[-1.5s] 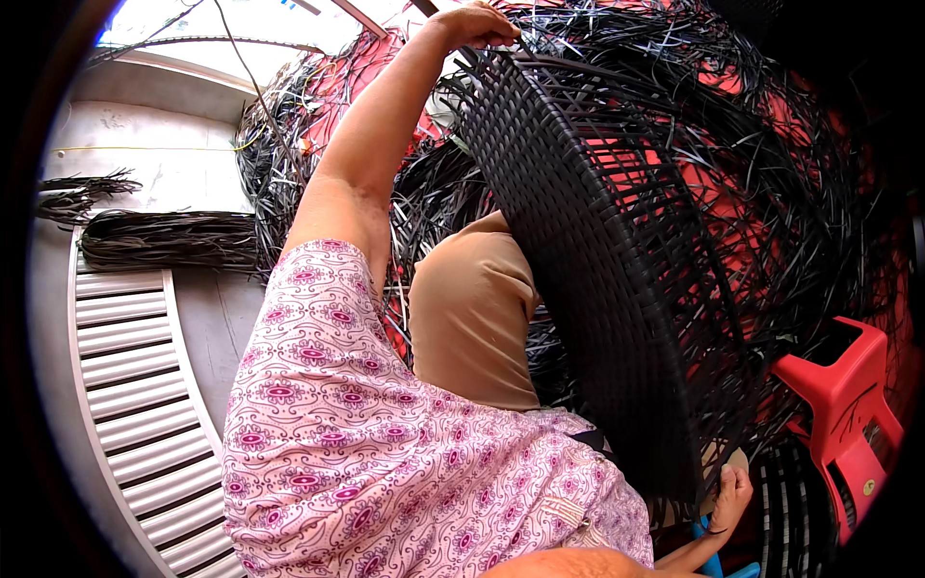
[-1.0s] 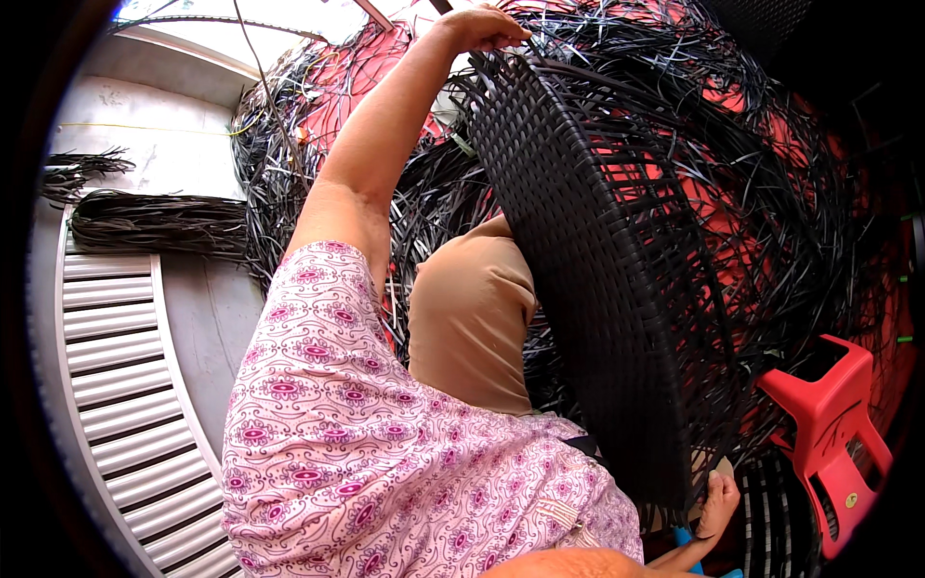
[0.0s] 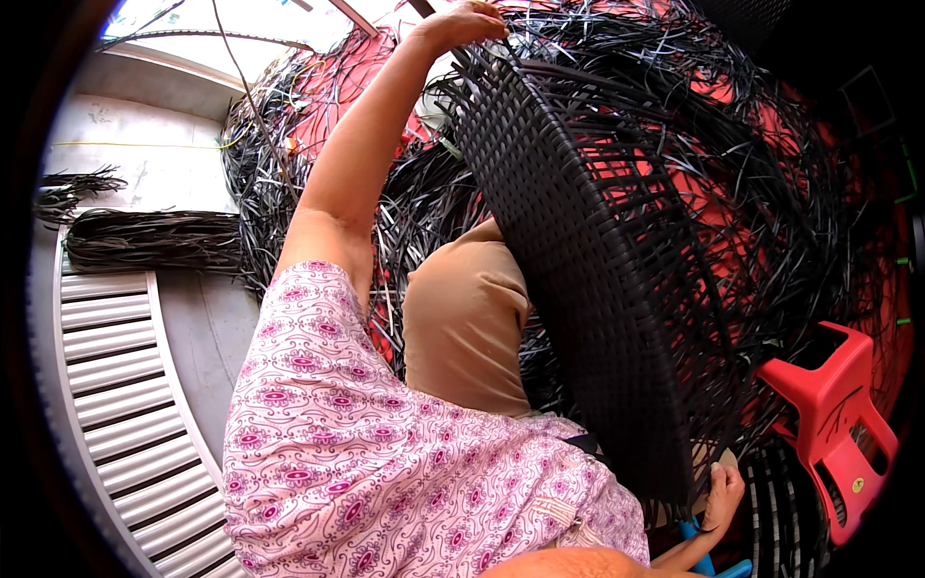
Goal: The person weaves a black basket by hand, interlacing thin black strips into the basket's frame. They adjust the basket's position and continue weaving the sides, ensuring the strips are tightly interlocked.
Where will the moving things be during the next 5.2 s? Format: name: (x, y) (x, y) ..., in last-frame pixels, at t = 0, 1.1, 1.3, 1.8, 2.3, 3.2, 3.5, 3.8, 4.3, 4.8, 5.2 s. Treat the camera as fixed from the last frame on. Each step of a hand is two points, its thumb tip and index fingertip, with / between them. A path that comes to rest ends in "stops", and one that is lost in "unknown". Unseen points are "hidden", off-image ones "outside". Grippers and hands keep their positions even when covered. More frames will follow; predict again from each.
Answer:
black woven basket: (590, 275) (586, 277) (586, 277) (598, 277) (602, 288) (615, 318) (638, 330) (642, 327) (639, 312) (683, 307) (656, 319)
left hand: (501, 33)/(495, 36) (491, 34)/(475, 42) (493, 35)/(482, 34) (534, 51)/(533, 48) (511, 28)/(503, 38) (524, 30)/(509, 9) (622, 271)/(648, 250) (627, 300)/(655, 273) (628, 253)/(647, 221) (704, 255)/(718, 223) (679, 299)/(701, 269)
right hand: (718, 466)/(715, 480) (717, 467)/(714, 477) (717, 466)/(714, 476) (717, 465)/(713, 471) (708, 489)/(699, 495) (740, 537)/(739, 529) (662, 482)/(687, 479) (665, 431)/(694, 435) (679, 415)/(700, 420) (742, 397)/(761, 397) (728, 418)/(747, 417)

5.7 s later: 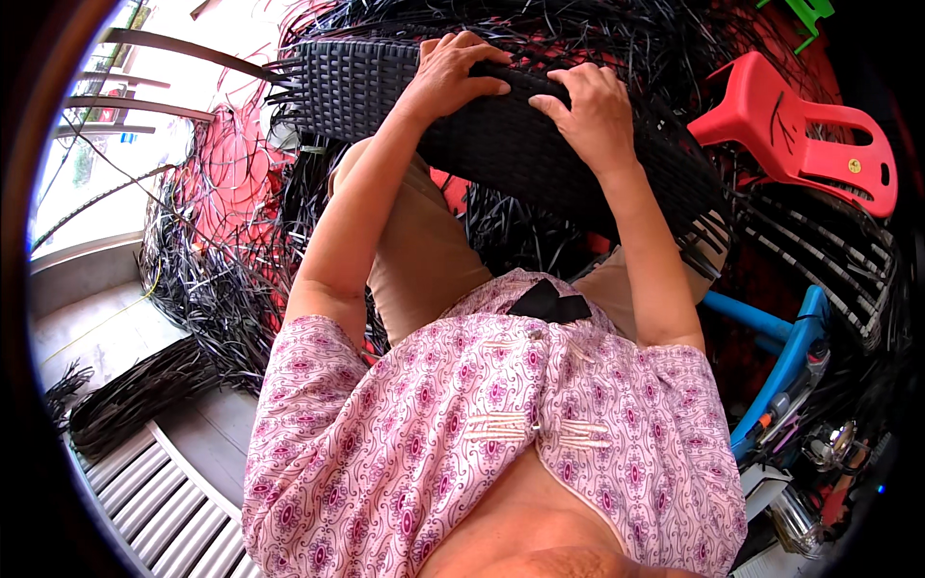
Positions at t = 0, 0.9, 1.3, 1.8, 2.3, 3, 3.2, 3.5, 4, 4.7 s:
black woven basket: (499, 130) (499, 130) (498, 134) (496, 140) (506, 142) (514, 148) (516, 148) (515, 148) (505, 145) (501, 143)
left hand: (503, 90)/(507, 59) (503, 91)/(510, 62) (501, 90)/(502, 65) (499, 93)/(494, 71) (519, 102)/(522, 73) (537, 105)/(541, 84) (542, 107)/(543, 88) (574, 118)/(574, 86) (578, 119)/(580, 93) (606, 135)/(607, 107)
right hand: (539, 101)/(557, 77) (521, 98)/(536, 72) (517, 96)/(530, 76) (514, 98)/(526, 81) (553, 111)/(568, 89) (557, 112)/(572, 93) (561, 112)/(571, 94) (601, 124)/(614, 110) (596, 130)/(606, 110) (636, 144)/(644, 124)

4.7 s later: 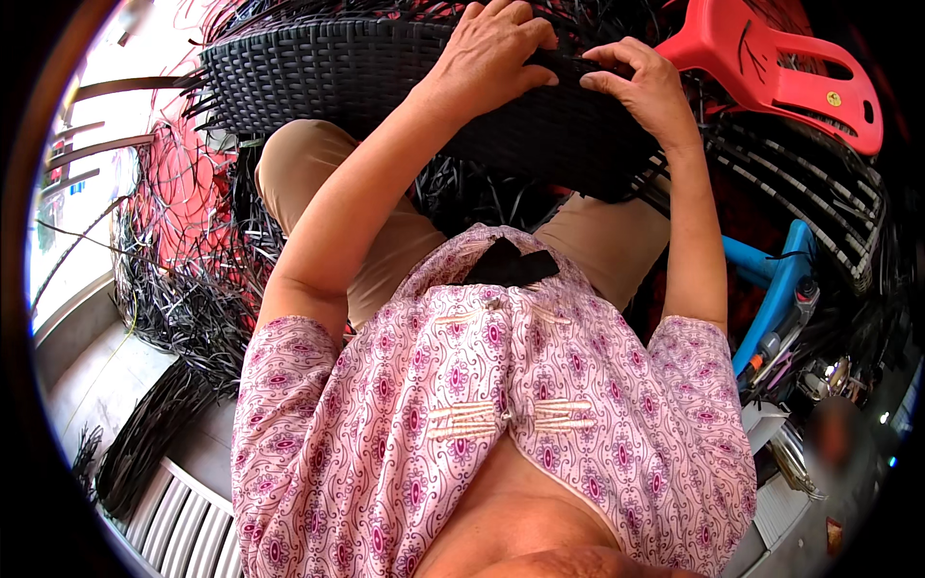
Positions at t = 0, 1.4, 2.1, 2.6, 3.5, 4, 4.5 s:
black woven basket: (434, 98) (458, 91) (465, 91) (477, 89) (475, 90) (468, 90) (467, 92)
left hand: (546, 74)/(543, 43) (598, 90)/(596, 59) (602, 104)/(604, 76) (634, 127)/(649, 92) (629, 103)/(632, 71) (606, 97)/(616, 67) (608, 100)/(606, 67)
right hand: (584, 80)/(592, 57) (618, 96)/(628, 75) (643, 107)/(646, 99) (688, 108)/(678, 120) (736, 147)/(742, 149) (631, 109)/(643, 85) (628, 109)/(643, 88)

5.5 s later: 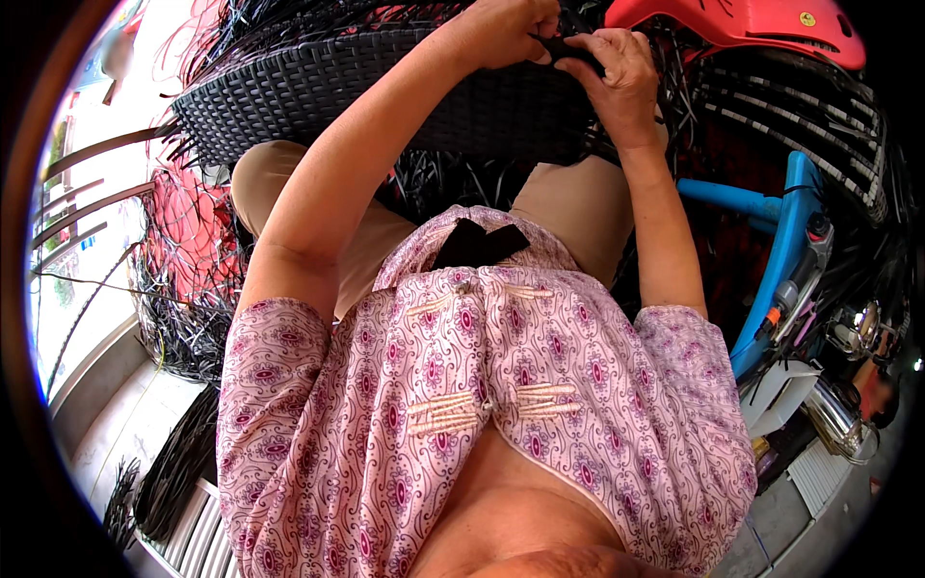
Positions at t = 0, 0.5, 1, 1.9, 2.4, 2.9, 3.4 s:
black woven basket: (390, 87) (394, 87) (401, 85) (399, 89) (447, 88) (453, 100) (459, 108)
left hand: (540, 61)/(536, 33) (566, 68)/(572, 38) (565, 67)/(582, 38) (399, 51)/(375, 15) (505, 19)/outside (563, 27)/outside (559, 41)/(551, 19)
right hand: (562, 63)/(573, 42) (613, 56)/(615, 56) (617, 71)/(617, 70) (576, 69)/(581, 65) (701, 62)/(690, 56) (609, 54)/(625, 20) (581, 63)/(599, 27)

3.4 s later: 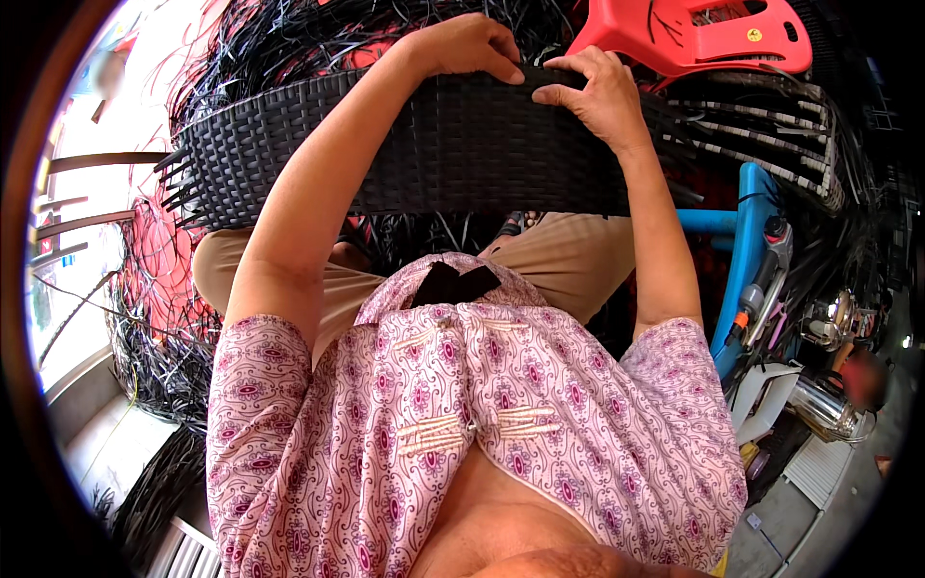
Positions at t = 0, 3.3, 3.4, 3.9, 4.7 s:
black woven basket: (426, 144) (367, 160) (364, 160) (359, 159) (341, 157)
left hand: (516, 80)/(510, 60) (349, 101)/(355, 71) (349, 99)/(355, 68) (352, 106)/(354, 79) (304, 112)/(311, 88)
right hand: (536, 99)/(552, 65) (362, 102)/(370, 69) (362, 100)/(373, 70) (361, 103)/(389, 71) (332, 107)/(347, 81)

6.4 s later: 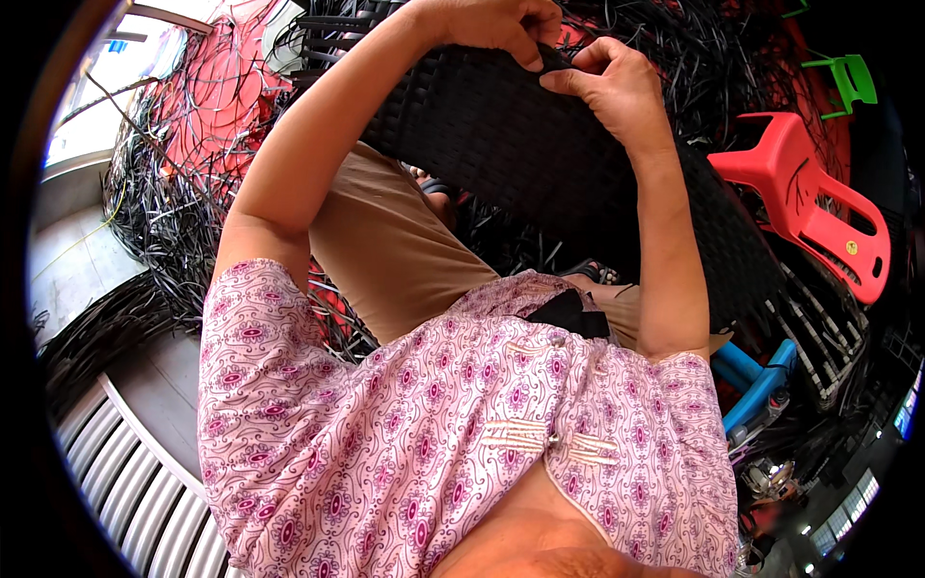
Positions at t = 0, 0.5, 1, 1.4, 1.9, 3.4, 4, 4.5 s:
black woven basket: (542, 166) (537, 153) (548, 164) (564, 163) (556, 154) (515, 164) (521, 138) (520, 138)
left hand: (531, 69)/(539, 47) (485, 42)/(502, 26) (479, 61)/(500, 39) (482, 62)/(496, 40) (487, 56)/(498, 32) (423, 35)/(434, 17) outside outside/(373, 3)
right hand: (549, 83)/(581, 69) (526, 73)/(556, 50) (496, 65)/(529, 48) (491, 68)/(527, 44) (498, 63)/(519, 35) (456, 57)/(473, 34) (419, 31)/(435, 14) (419, 26)/(433, 12)

